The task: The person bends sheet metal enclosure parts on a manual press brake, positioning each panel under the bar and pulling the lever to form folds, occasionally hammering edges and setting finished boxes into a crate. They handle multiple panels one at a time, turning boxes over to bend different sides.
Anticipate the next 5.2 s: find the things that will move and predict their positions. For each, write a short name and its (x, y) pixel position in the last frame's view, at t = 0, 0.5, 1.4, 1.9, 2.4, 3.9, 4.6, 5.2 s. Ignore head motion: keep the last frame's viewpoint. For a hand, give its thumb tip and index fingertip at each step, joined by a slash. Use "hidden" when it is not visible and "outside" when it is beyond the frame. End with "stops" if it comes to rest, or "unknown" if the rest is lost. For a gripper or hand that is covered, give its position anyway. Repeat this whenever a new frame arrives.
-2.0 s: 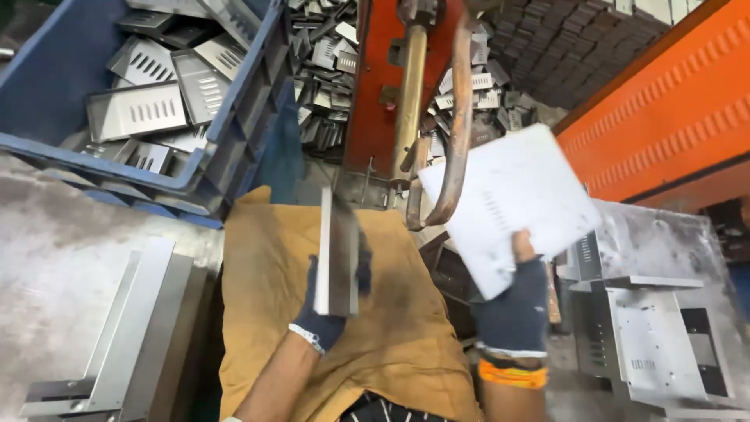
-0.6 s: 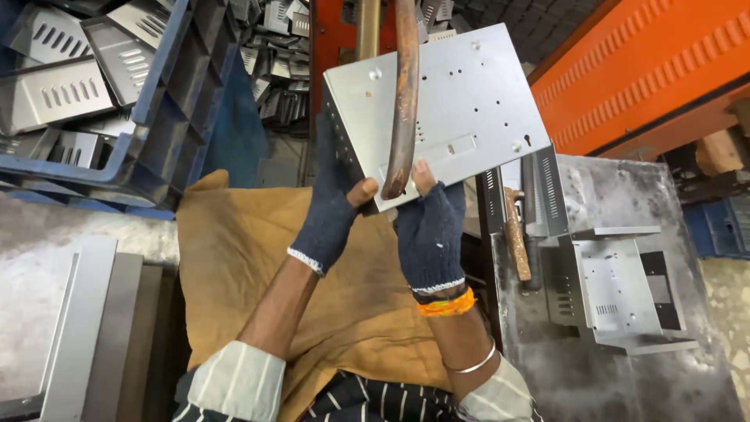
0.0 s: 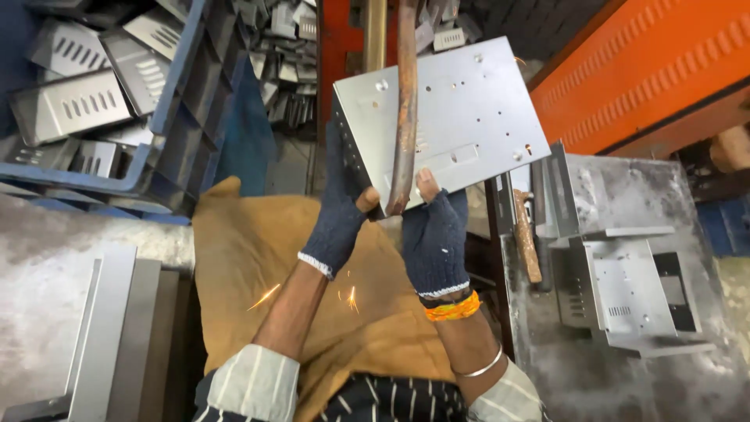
folded sheet metal chassis: (443, 123) (442, 143) (465, 91) (441, 91) (421, 85) (423, 195) (452, 162) (441, 279)
small louvered metal end panel: (352, 152) (409, 233) (423, 207) (433, 204) hidden (361, 178) (362, 196) (342, 259)
left hand: (375, 192)/(338, 124) (348, 192)/(372, 154) (360, 192)/(375, 174) (389, 206)/(371, 156) (333, 215)/(320, 165) (372, 179)/(341, 136) (375, 208)/(356, 146) (255, 234)/(292, 208)
right hand: (430, 176)/(426, 159) (460, 212)/(477, 173) (479, 147)/(470, 122) (474, 126)/(462, 112) (435, 135)/(425, 111) (426, 174)/(435, 154) (412, 174)/(430, 187) (410, 210)/(417, 241)

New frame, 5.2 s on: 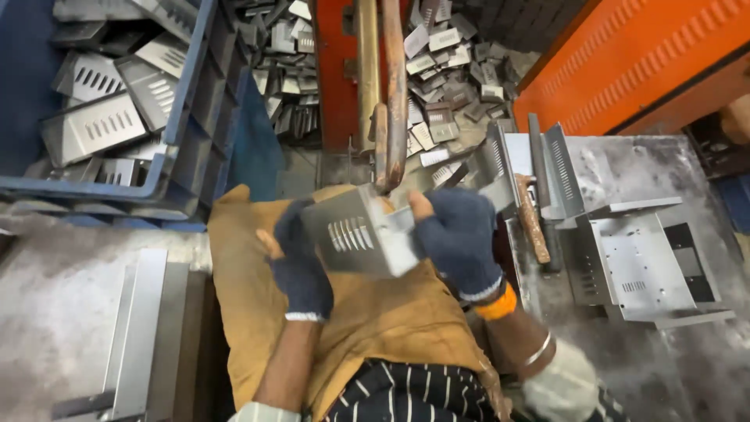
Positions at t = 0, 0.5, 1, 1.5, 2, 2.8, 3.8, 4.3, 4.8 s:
folded sheet metal chassis: (428, 223) (274, 165) (290, 137) (309, 132) (445, 268) (706, 247) (657, 260) stops
small louvered metal end panel: (346, 234) (394, 196) (399, 178) (404, 167) (510, 252) (601, 240) (605, 258) stops
folded sheet metal chassis: (136, 334) (136, 334) (136, 334) (136, 334) (136, 334) hidden (55, 405) (184, 117) (257, 147)
left hand: (267, 234)/(300, 207) (359, 158)/(335, 173) (367, 150)/(344, 160) (368, 145)/(351, 145) (469, 248)/(453, 269) (549, 255)/(543, 249) (140, 320)/(111, 291) (26, 146)/(7, 153) (169, 129)/(163, 131)
right hand: (413, 197)/(422, 227) (390, 206)/(400, 151) (386, 201)/(405, 139) (411, 167)/(402, 137) (511, 201)/(485, 222) (614, 219)/(642, 214) (154, 340)/(91, 292) (245, 204)/(266, 166) (290, 208)/(325, 205)

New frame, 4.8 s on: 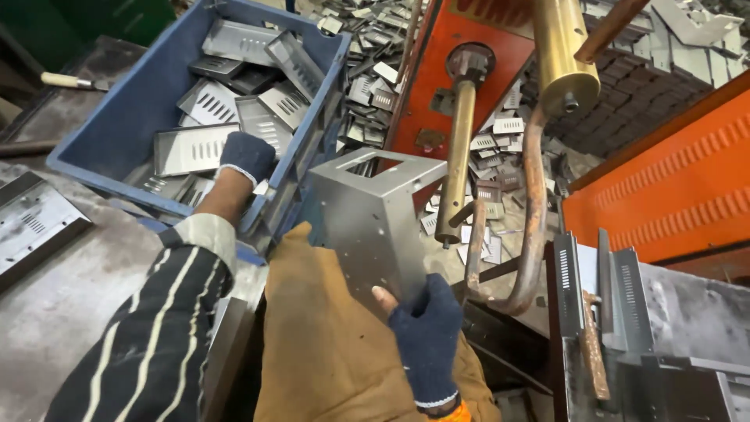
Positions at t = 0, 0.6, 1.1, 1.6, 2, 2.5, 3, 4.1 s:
folded sheet metal chassis: (373, 229) (629, 273) (544, 303) (543, 319) (545, 301) (573, 251) (581, 258) (572, 259)
small louvered metal end panel: (265, 124) (165, 98) (395, 303) (410, 304) (416, 297) (441, 227) (446, 231) (485, 322)
left hand: (266, 163)/(260, 163) (179, 117)/(135, 100) (373, 254)/(393, 286) (404, 236)/(451, 249) (452, 341)/(417, 269) (501, 297)/(450, 215) (500, 296)/(452, 213) (463, 298)/(476, 277)
right hand: (378, 290)/(412, 296) outside/(559, 399) (553, 353)/(536, 321) (522, 372)/(517, 335) (537, 362)/(533, 323) (548, 293)/(545, 267) (551, 300)/(552, 266) (588, 303)/(584, 274)

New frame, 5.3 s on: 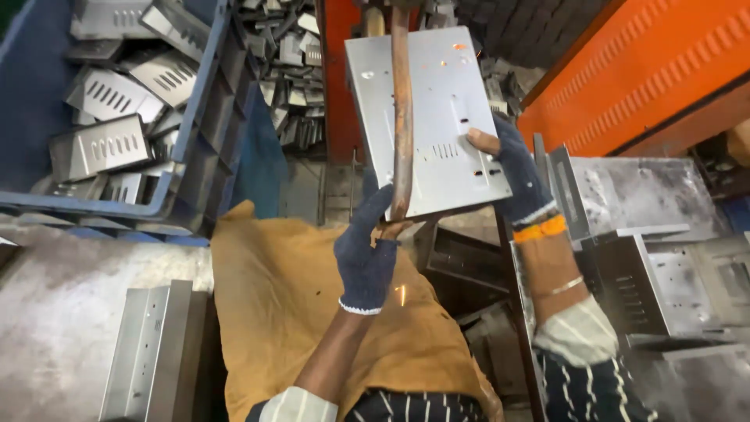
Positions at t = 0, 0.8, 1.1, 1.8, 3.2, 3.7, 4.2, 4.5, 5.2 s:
folded sheet metal chassis: (428, 123) (393, 134) (379, 127) (472, 191) (319, 231) (310, 166) (321, 156) (308, 192) outside
small louvered metal end panel: (445, 213) (394, 226) (376, 219) (385, 205) (418, 261) (421, 195) (426, 197) (430, 229) (718, 273)
left hand: (395, 220)/(384, 190) (331, 225)/(321, 192) (318, 210)/(313, 194) (398, 219)/(372, 153) (368, 221)/(348, 247) (381, 174)/(365, 188) (384, 181)/(364, 171) (385, 210)/(358, 217) (663, 376)/(725, 352)
right hand: (470, 132)/(456, 117) (432, 154)/(428, 133) (433, 154)/(422, 134) (431, 177)/(445, 197) (463, 224)/(454, 202) (398, 211)/(416, 164) (451, 181)/(426, 156) (452, 197)/(423, 184) outside

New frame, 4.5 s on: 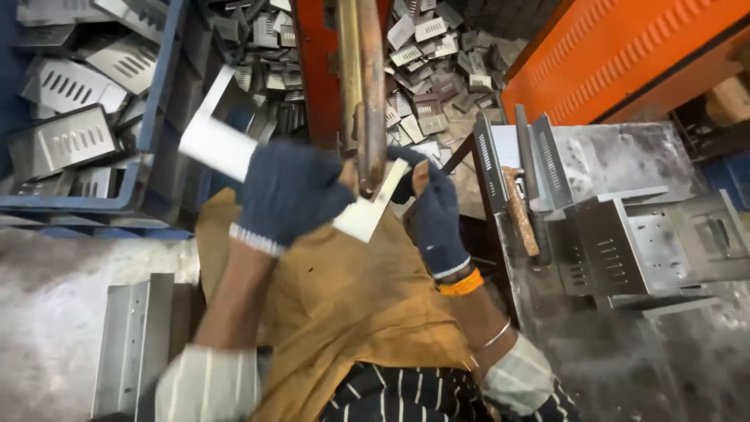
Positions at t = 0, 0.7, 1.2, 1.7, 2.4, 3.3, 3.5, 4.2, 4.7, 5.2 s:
folded sheet metal chassis: (281, 170) outside (648, 235) stops
small louvered metal end panel: (393, 193) (704, 231) (658, 236) (601, 243) stops
folded sheet metal chassis: (135, 346) (135, 346) (135, 346) (135, 341) (191, 185) (404, 76) (495, 94) (401, 177) (411, 163) (408, 105)
small louvered metal end panel: (62, 142) (62, 142) (62, 142) (62, 142) (62, 142) (4, 123) (217, 207) (346, 218) (339, 208) (332, 138)
left hand: (354, 181)/(328, 190) (636, 331)/(694, 304) (492, 245)/(508, 228) (180, 335)/(139, 326) (93, 176)/(83, 161) outside (207, 182)/(233, 191) (309, 191)/(345, 210) (345, 211)/(323, 190) (364, 168)/(314, 118)
right hand: (422, 164)/(394, 153) outside (603, 204)/(601, 226) (233, 328)/(243, 318) (269, 242)/(300, 225) (391, 286)/(405, 257) (495, 187)/(496, 160) (401, 225)/(413, 193) (417, 216)/(421, 190) (411, 154)/(401, 143)

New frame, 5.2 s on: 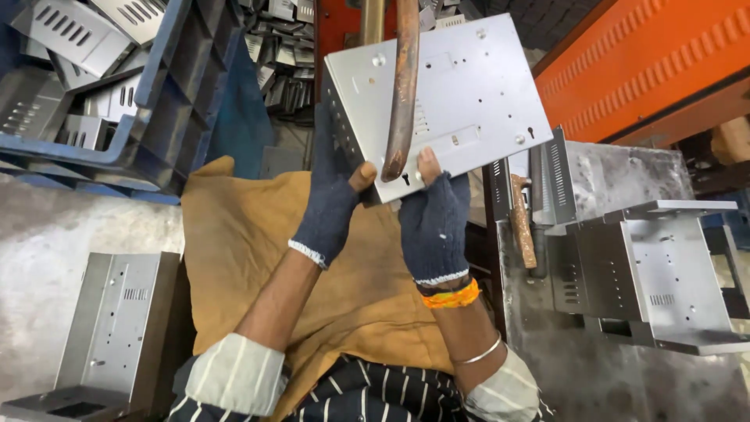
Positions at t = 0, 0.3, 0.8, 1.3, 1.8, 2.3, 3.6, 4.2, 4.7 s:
folded sheet metal chassis: (438, 108) (434, 96) (433, 111) (440, 135) (436, 106) (437, 99) (389, 89) (359, 82) (414, 204)
small louvered metal end panel: (343, 131) (343, 118) (343, 131) (393, 219) (397, 207) (411, 207) (388, 197) (339, 188) (364, 167)
left hand: (376, 167)/(326, 107) (377, 153)/(324, 97) (354, 145)/(334, 97) (336, 170)/(357, 132) (343, 166)/(360, 153) (344, 187)/(360, 169) (320, 207)/(314, 147) (287, 184)/(281, 165) (368, 164)/(347, 126)
right hand: (427, 159)/(417, 145) (426, 151)/(421, 133) (422, 162)/(441, 133) (469, 168)/(466, 143) (461, 154)/(462, 137) (460, 147)/(463, 115) (430, 115)/(422, 90) (408, 115)/(404, 87) (416, 151)/(425, 175)

